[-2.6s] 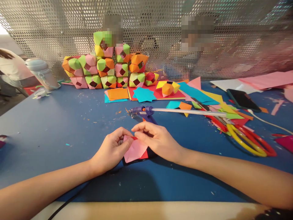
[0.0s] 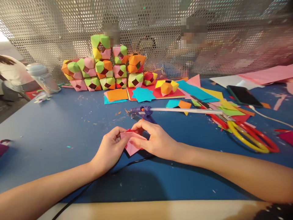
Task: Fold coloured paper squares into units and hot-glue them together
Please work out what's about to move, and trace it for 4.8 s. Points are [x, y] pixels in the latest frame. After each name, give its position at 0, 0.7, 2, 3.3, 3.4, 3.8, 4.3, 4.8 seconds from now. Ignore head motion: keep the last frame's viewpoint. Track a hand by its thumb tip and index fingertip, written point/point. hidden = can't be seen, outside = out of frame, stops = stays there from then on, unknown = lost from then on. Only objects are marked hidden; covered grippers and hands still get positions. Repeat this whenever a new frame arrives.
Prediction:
pink and red folded paper unit: [132, 142] [128, 136] [123, 133] [120, 131] [120, 133] stops
purple hot glue gun: [142, 112] [142, 112] [142, 112] [141, 129] [139, 131] [138, 133] [139, 132] [139, 131]
left hand: [130, 134]/[130, 136] [126, 130]/[128, 133] [121, 127]/[122, 128] [117, 128]/[117, 132] stops
right hand: [134, 138]/[133, 135] [136, 129]/[139, 133] [140, 131]/[147, 136] [139, 135]/[142, 132] [141, 136]/[141, 133] [142, 135]/[143, 136] [141, 135]/[144, 135] [140, 135]/[146, 135]

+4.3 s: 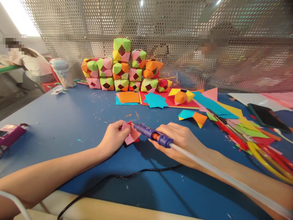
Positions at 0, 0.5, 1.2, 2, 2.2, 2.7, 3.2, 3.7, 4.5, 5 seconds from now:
pink and red folded paper unit: [132, 134] [131, 134] [131, 133] [131, 132] [133, 133] [139, 145] [143, 149] [141, 147] [141, 150] [143, 151]
purple hot glue gun: [154, 136] [154, 135] [154, 132] [156, 117] stops
left hand: [130, 129]/[130, 133] [130, 128]/[129, 132] [130, 128]/[129, 132] [128, 128]/[127, 130] [132, 130]/[130, 132] [140, 137]/[135, 141] [142, 140]/[141, 140] [141, 141]/[141, 139] [139, 137]/[139, 141] [141, 139]/[141, 142]
right hand: [154, 140]/[157, 140] [153, 138]/[158, 140] [151, 137]/[157, 140] [152, 123]/[149, 119] [152, 123]/[154, 124] [146, 141]/[148, 145] [146, 141]/[148, 143] [145, 139]/[146, 141] [147, 142]/[144, 145] [147, 141]/[147, 145]

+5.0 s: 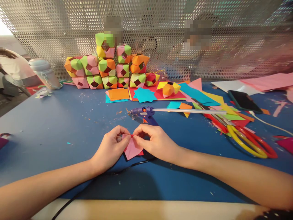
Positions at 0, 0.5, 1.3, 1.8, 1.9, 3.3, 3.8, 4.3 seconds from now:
pink and red folded paper unit: [133, 147] [130, 138] [131, 142] [129, 141] [129, 142] [124, 131] stops
purple hot glue gun: [144, 112] [144, 112] [144, 112] [144, 112] [144, 112] [149, 116] [148, 133] [148, 134]
left hand: [130, 136]/[130, 139] [123, 135]/[122, 136] [131, 136]/[131, 135] [131, 134]/[133, 134] [131, 134]/[134, 135] [124, 128]/[126, 130] [125, 130]/[129, 131] [125, 130]/[128, 133]
right hand: [136, 137]/[136, 141] [135, 135]/[135, 133] [133, 133]/[134, 136] [132, 134]/[135, 139] [132, 134]/[135, 139] [143, 122]/[144, 125] [140, 137]/[149, 140] [141, 137]/[150, 140]

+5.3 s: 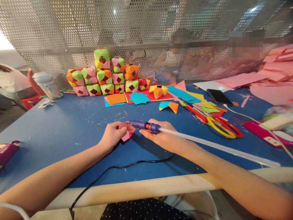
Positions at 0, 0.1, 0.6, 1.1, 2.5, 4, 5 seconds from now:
pink and red folded paper unit: [127, 131] [127, 130] [127, 129] [126, 129] [138, 142] [140, 147] [142, 145]
purple hot glue gun: [146, 126] [150, 126] [153, 120] [154, 116] [156, 113] stops
left hand: [127, 129]/[131, 129] [127, 129]/[132, 128] [127, 128]/[131, 127] [127, 126]/[127, 128] [135, 133]/[135, 134] [138, 137]/[138, 138] [138, 136]/[139, 138]
right hand: [142, 131]/[151, 133] [143, 131]/[153, 133] [144, 128]/[149, 129] [147, 122]/[146, 124] [141, 136]/[141, 135] [142, 138]/[142, 135] [143, 135]/[145, 140]

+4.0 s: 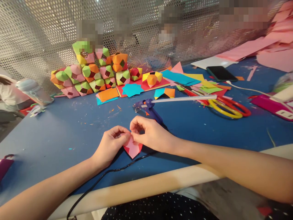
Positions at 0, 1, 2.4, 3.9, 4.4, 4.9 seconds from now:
pink and red folded paper unit: [133, 146] [134, 143] [132, 139] [127, 134] [125, 131] [119, 130]
left hand: [129, 135]/[130, 136] [129, 135]/[131, 136] [128, 138]/[125, 140] [122, 128]/[124, 131] [121, 133]/[125, 124] [119, 127]/[121, 122]
right hand: [134, 136]/[133, 133] [135, 132]/[137, 138] [133, 128]/[136, 135] [131, 130]/[137, 135] [129, 129]/[134, 133] [143, 145]/[143, 150]

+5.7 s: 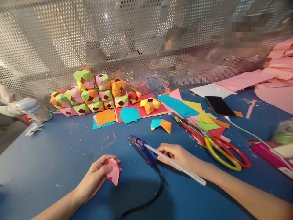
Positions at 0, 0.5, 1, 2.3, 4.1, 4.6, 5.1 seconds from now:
pink and red folded paper unit: [113, 171] [111, 131] [139, 123] stops
purple hot glue gun: [140, 147] [140, 147] [140, 147] [134, 145] [67, 132] stops
orange paper square: [105, 117] [105, 117] [110, 115] [104, 119] [100, 147] [122, 143] [121, 143]
left hand: [112, 164]/[116, 158] [114, 135]/[116, 130] [110, 116]/[111, 115] [95, 129]/[94, 131] [88, 157]/[89, 165] [109, 140]/[108, 135] [109, 145]/[111, 132]
right hand: [157, 156]/[157, 158] [158, 152]/[160, 159] [158, 152]/[157, 157] [136, 156]/[141, 156] unknown

